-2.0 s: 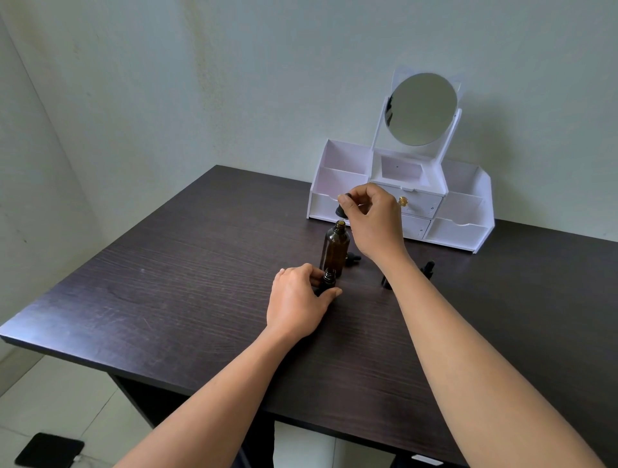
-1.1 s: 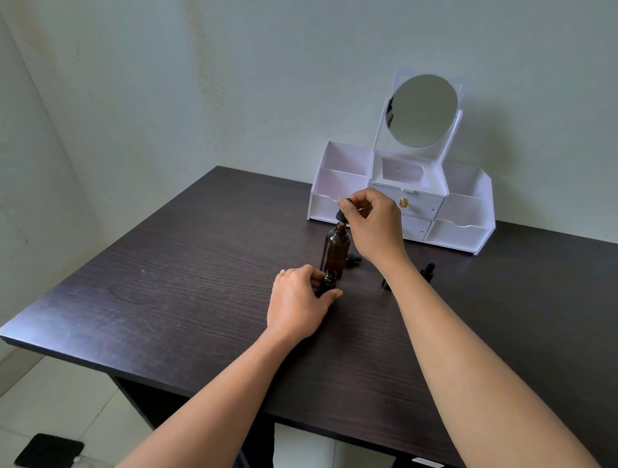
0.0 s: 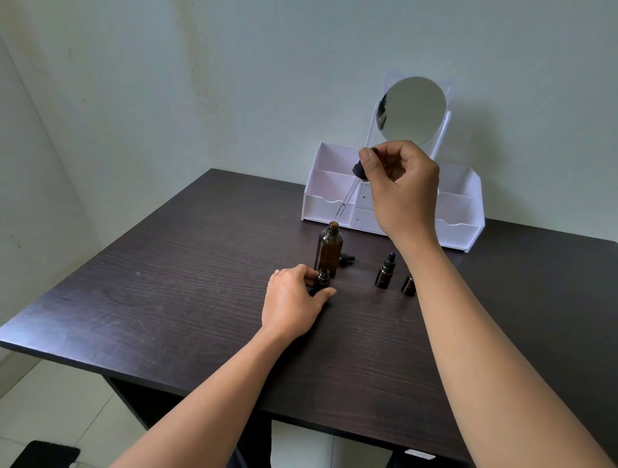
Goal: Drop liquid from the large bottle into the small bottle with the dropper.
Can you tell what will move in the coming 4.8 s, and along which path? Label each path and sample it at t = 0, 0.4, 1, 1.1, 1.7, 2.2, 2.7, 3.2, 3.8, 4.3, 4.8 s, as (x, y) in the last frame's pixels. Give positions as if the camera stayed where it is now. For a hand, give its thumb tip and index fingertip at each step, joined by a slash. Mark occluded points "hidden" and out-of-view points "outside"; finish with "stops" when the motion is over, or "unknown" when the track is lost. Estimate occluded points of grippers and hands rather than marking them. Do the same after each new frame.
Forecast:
large black-topped glass dropper: (359, 172) (350, 199) (340, 224) (339, 227) (335, 232) (334, 234) (334, 234) (335, 233) (335, 235) (364, 184) (344, 197)
right hand: (365, 152)/(368, 157) (354, 179)/(358, 183) (343, 207)/(348, 209) (341, 210)/(346, 212) (336, 215)/(340, 218) (333, 217)/(338, 221) (333, 219)/(340, 212) (329, 222)/(339, 219) (331, 221)/(339, 224) (367, 172)/(379, 170) (344, 187)/(353, 183)

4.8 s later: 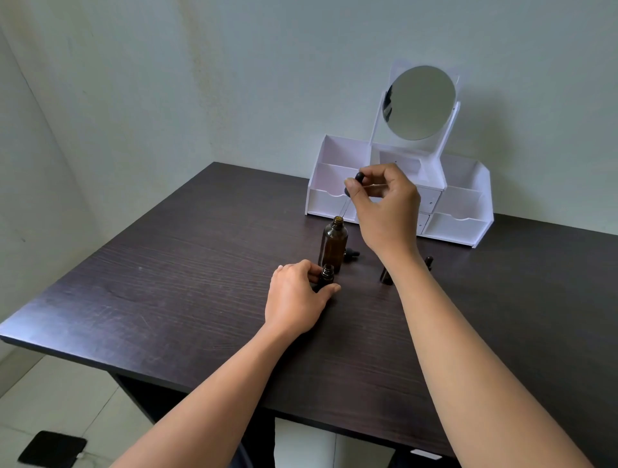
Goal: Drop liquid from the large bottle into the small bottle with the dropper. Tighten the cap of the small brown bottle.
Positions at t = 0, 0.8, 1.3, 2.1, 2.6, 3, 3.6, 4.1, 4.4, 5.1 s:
large black-topped glass dropper: (350, 191) (338, 218) stops
small black dropper cap: (351, 256) (351, 256) (359, 245) (376, 223) (340, 233) (330, 256) (328, 263) stops
right hand: (350, 180)/(359, 177) (355, 237)/(348, 232) (349, 263)/(347, 250) (366, 222)/(366, 215) (338, 237)/(332, 223) (330, 255)/(320, 241) (314, 265)/(330, 261) (322, 266)/(324, 261) (312, 266)/(333, 262) (322, 261)/(326, 234)

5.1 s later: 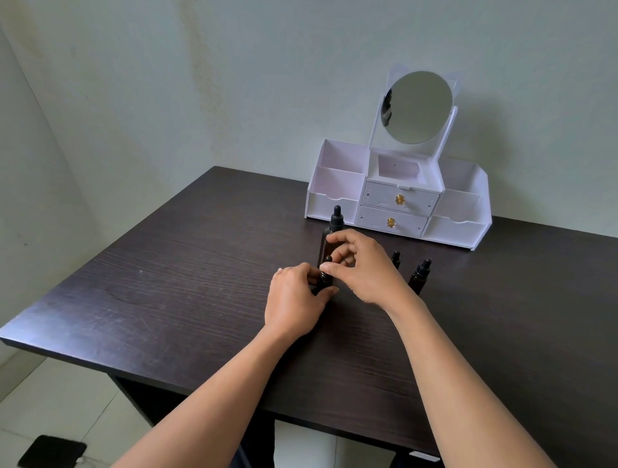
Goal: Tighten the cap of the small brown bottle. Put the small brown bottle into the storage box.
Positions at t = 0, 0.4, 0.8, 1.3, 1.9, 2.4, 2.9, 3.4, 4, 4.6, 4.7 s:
small brown bottle: (323, 284) (324, 283) (323, 283) (323, 284) (322, 284) (323, 284) (319, 284) (316, 286) (322, 285) (417, 181) (423, 170)
small black dropper cap: (327, 264) (328, 264) (328, 265) (329, 265) (328, 265) (328, 264) (326, 265) (329, 267) (333, 268) (432, 165) (435, 156)
left hand: (336, 282)/(321, 277) (337, 282)/(321, 278) (337, 282)/(322, 276) (335, 283)/(322, 276) (336, 284)/(320, 281) (335, 284)/(320, 281) (332, 284)/(319, 280) (319, 286)/(318, 281) (336, 286)/(321, 273) (346, 273)/(318, 252) (345, 270)/(317, 250)
right hand: (321, 264)/(325, 237) (321, 268)/(323, 237) (324, 270)/(321, 240) (324, 270)/(320, 245) (318, 269)/(322, 244) (320, 268)/(320, 246) (319, 270)/(321, 253) (319, 260)/(330, 249) (328, 259)/(342, 240) (432, 160)/(431, 155) (437, 151)/(436, 146)

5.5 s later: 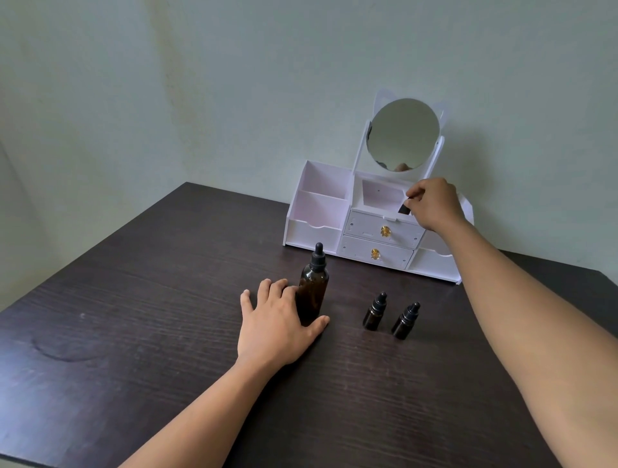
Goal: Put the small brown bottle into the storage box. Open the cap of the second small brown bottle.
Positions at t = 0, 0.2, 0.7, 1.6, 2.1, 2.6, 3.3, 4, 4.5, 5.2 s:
small brown bottle: (373, 318) (373, 318) (373, 318) (371, 324) (307, 338) (294, 334) stops
small black dropper cap: (380, 301) (380, 301) (380, 301) (379, 302) (314, 310) (308, 312) stops
left hand: (328, 312)/(297, 283) (328, 311)/(297, 283) (327, 311)/(296, 284) (324, 319)/(293, 292) (327, 342)/(297, 306) (314, 335)/(293, 333) (312, 332)/(292, 333) (316, 331)/(294, 334) (312, 331)/(291, 336) (298, 332)/(292, 335)
right hand: (409, 201)/(406, 196) (406, 200)/(403, 195) (413, 188)/(418, 176) (372, 301)/(373, 292) (303, 299)/(315, 302) (293, 303)/(307, 308) (290, 316)/(306, 315) (294, 323)/(300, 316) (292, 316)/(307, 311) (291, 315)/(306, 310)

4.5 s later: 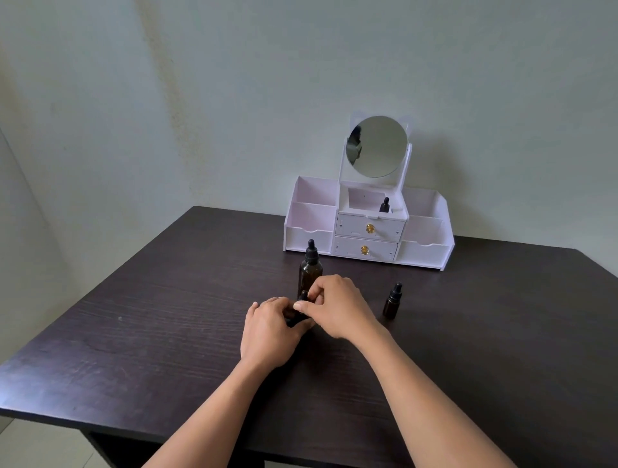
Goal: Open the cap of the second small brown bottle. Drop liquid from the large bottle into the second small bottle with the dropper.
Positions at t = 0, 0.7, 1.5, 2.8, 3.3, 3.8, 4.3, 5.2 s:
small black dropper cap: (304, 298) (305, 299) (306, 297) (306, 297) (307, 296) (350, 279) (330, 287) (326, 299)
left hand: (313, 314)/(295, 317) (301, 316)/(296, 318) (300, 315)/(298, 317) (307, 314)/(299, 313) (308, 316)/(298, 313) (313, 312)/(300, 307) stops
right hand: (294, 301)/(307, 297) (293, 299)/(306, 296) (294, 299)/(303, 299) (295, 298)/(307, 297) (301, 297)/(303, 300) (342, 279)/(347, 277) (334, 286)/(336, 282) (309, 242)/(313, 241)

